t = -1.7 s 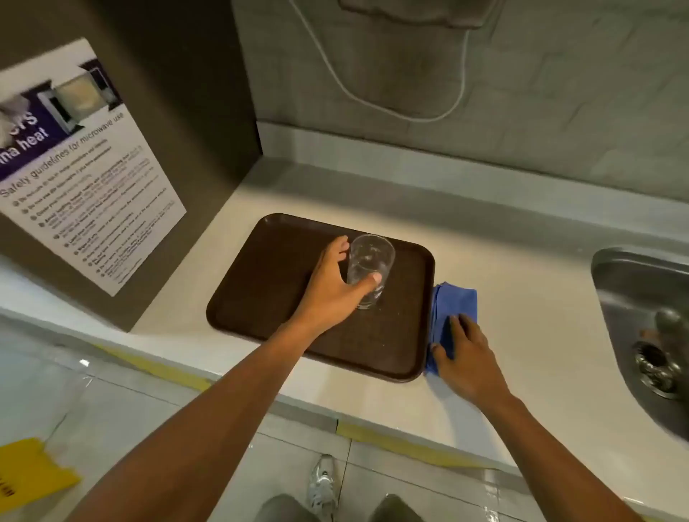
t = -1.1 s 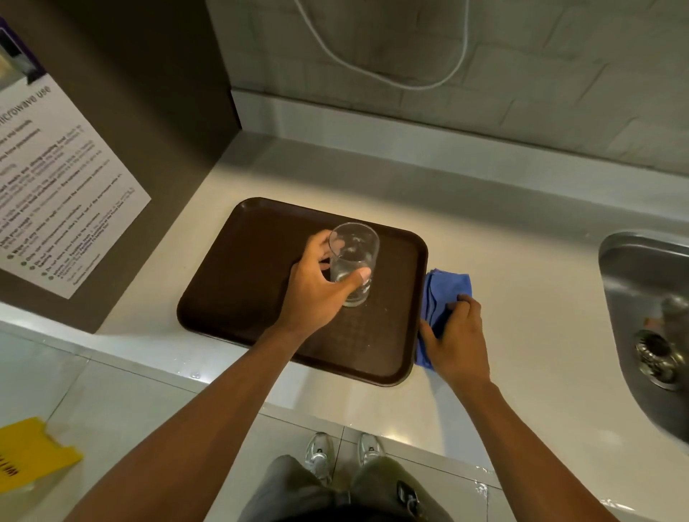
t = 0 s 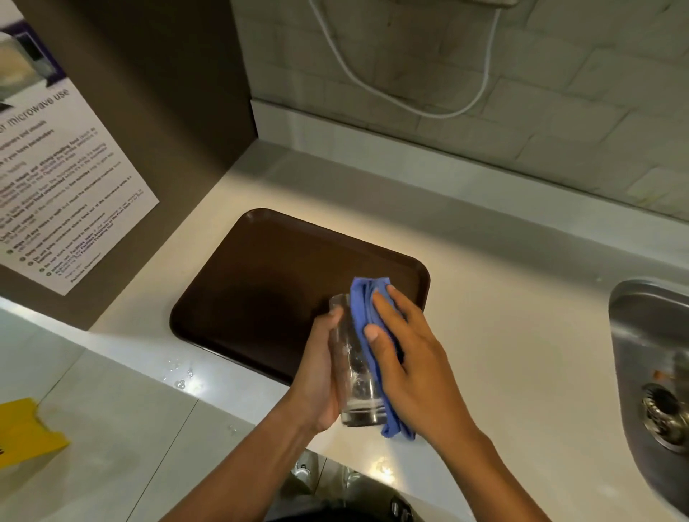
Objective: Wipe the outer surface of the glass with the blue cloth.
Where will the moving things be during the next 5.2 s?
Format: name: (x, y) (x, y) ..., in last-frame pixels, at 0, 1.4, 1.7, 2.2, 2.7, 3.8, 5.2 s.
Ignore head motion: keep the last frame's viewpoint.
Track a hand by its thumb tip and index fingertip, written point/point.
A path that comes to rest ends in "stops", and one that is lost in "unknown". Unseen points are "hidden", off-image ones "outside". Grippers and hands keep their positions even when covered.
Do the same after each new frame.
clear drinking glass: (358, 360) (342, 334) (334, 329) (341, 334) (338, 322) (337, 320) (348, 334)
blue cloth: (379, 353) (368, 327) (358, 334) (360, 323) (356, 345) (361, 368) (370, 321)
left hand: (339, 309)/(382, 311) (324, 285)/(371, 290) (319, 282)/(368, 291) (323, 284)/(371, 289) (315, 279)/(365, 292) (309, 279)/(351, 289) (325, 280)/(372, 283)
right hand: (372, 327)/(374, 286) (363, 301)/(366, 267) (348, 315)/(356, 278) (356, 292)/(362, 256) (351, 340)/(357, 295) (356, 368)/(356, 319) (360, 290)/(365, 250)

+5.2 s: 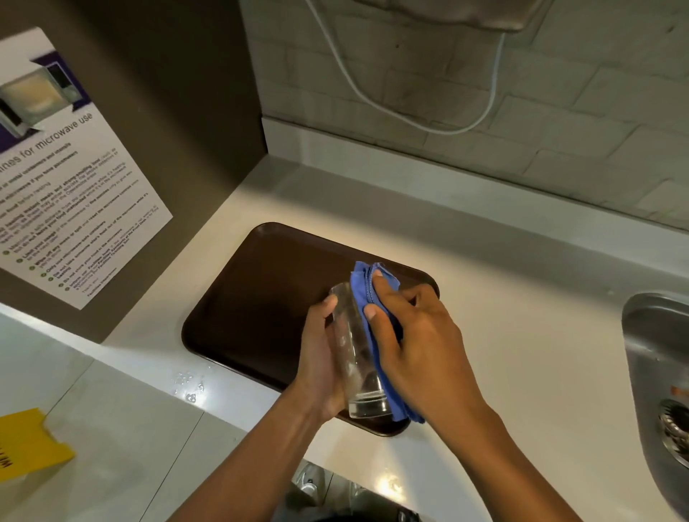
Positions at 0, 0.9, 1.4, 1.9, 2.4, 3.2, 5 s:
clear drinking glass: (360, 350) (362, 346) (354, 334) (363, 347) (354, 342) (340, 334) (355, 348)
blue cloth: (383, 338) (381, 333) (379, 349) (390, 338) (377, 339) (370, 374) (371, 364)
left hand: (337, 295)/(384, 298) (341, 295)/(390, 308) (323, 286)/(381, 301) (333, 296)/(383, 305) (328, 293)/(382, 303) (310, 290)/(360, 309) (332, 306)/(362, 320)
right hand: (372, 307)/(376, 267) (379, 307)/(383, 270) (373, 330)/(373, 290) (383, 300)/(382, 270) (369, 320)/(371, 280) (363, 364)/(360, 319) (373, 377)/(365, 349)

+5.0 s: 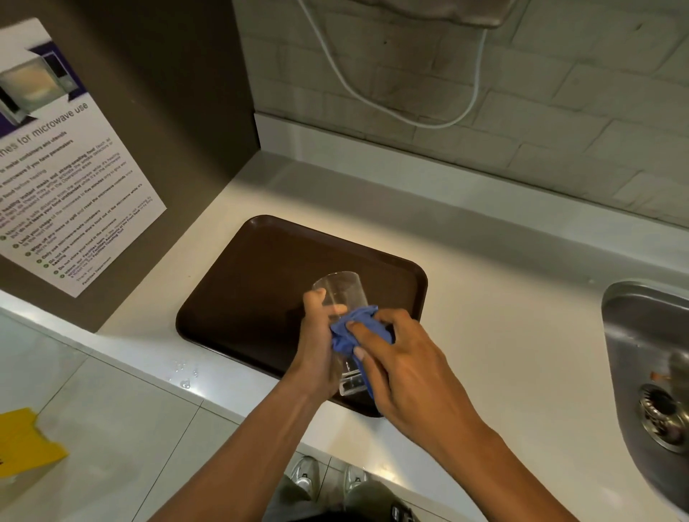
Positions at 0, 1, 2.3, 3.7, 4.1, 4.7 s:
clear drinking glass: (346, 332) (344, 335) (347, 333) (334, 323) (329, 318) (325, 310)
blue cloth: (360, 342) (379, 370) (381, 356) (363, 362) (367, 381) (349, 360)
left hand: (323, 291)/(352, 305) (313, 291)/(360, 310) (322, 280)/(360, 297) (305, 276)/(356, 300) (296, 271)/(334, 293) (288, 270)/(331, 289)
right hand: (360, 353)/(353, 329) (375, 345)/(365, 313) (375, 329)/(370, 300) (360, 347)/(353, 309) (359, 361)/(353, 329) (349, 379)/(344, 338)

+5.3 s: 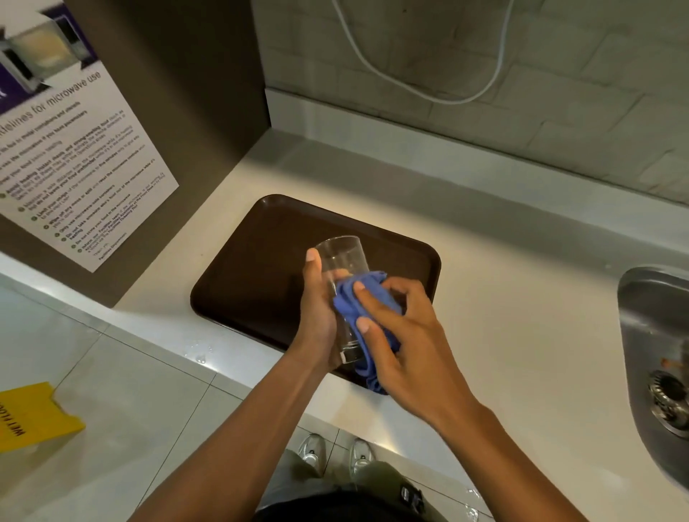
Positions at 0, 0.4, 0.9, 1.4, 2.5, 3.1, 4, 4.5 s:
clear drinking glass: (347, 298) (360, 313) (353, 320) (363, 315) (367, 327) (358, 322) (348, 292) (347, 298)
blue cloth: (366, 321) (381, 304) (381, 323) (370, 318) (390, 313) (375, 325) (367, 318) (385, 342)
left hand: (318, 257)/(370, 276) (335, 262)/(387, 273) (321, 275)/(382, 284) (342, 261)/(380, 272) (337, 273)/(390, 283) (327, 270)/(377, 284) (315, 248)/(363, 273) (312, 250)/(356, 276)
right hand: (363, 322)/(361, 283) (370, 279)/(372, 242) (378, 303)/(377, 264) (364, 305)/(360, 273) (383, 279)/(387, 248) (371, 305)/(374, 276) (364, 324)/(363, 288) (377, 324)/(374, 295)

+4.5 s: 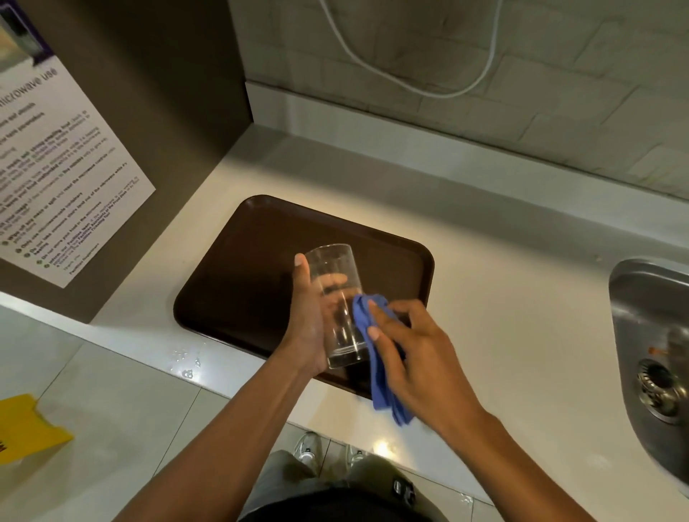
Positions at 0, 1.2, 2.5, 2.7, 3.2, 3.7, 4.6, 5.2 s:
clear drinking glass: (339, 306) (349, 314) (361, 332) (344, 309) (347, 321) (341, 305) (333, 300) hidden
blue cloth: (381, 355) (371, 354) (388, 327) (368, 337) (381, 346) (372, 332) (372, 338) (353, 312)
left hand: (301, 258)/(348, 282) (325, 266)/(359, 289) (327, 279)/(376, 293) (309, 266)/(362, 282) (315, 268)/(376, 292) (306, 264)/(362, 286) (302, 253)/(356, 274) unknown
right hand: (372, 337)/(367, 304) (367, 347)/(362, 319) (380, 286)/(381, 256) (359, 324)/(359, 288) (376, 311)/(369, 286) (364, 302)/(359, 272) (373, 325)/(370, 291) (350, 327)/(347, 282)

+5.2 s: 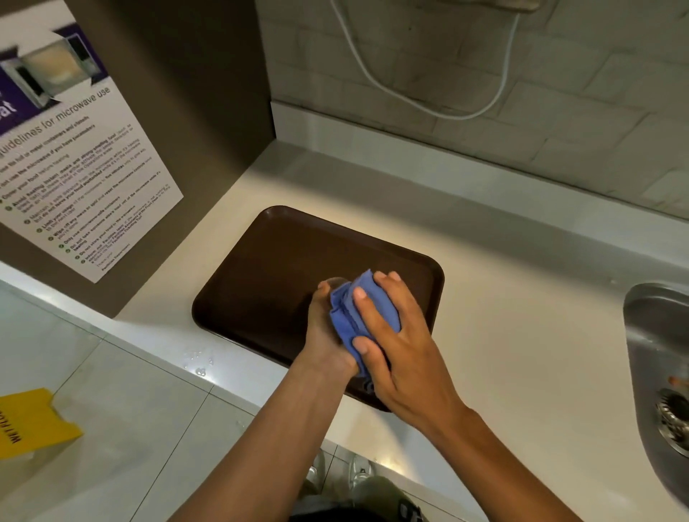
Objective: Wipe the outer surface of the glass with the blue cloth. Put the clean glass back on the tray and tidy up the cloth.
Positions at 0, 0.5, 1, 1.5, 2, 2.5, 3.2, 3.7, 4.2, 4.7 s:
clear drinking glass: hidden hidden (349, 300) (357, 304) (350, 290) (356, 286) (371, 294) stops
blue cloth: (363, 316) (358, 316) (376, 315) (382, 319) (393, 332) (456, 323) (478, 344) (480, 347) (487, 392) (461, 386)
right hand: (359, 330)/(358, 288) (357, 310)/(348, 274) (379, 279)/(373, 252) (378, 292)/(374, 261) (381, 281)/(368, 265) (454, 290)/(431, 278) (496, 308)/(467, 293) (489, 324)/(487, 299) (524, 388)/(516, 370) (498, 359)/(495, 350)

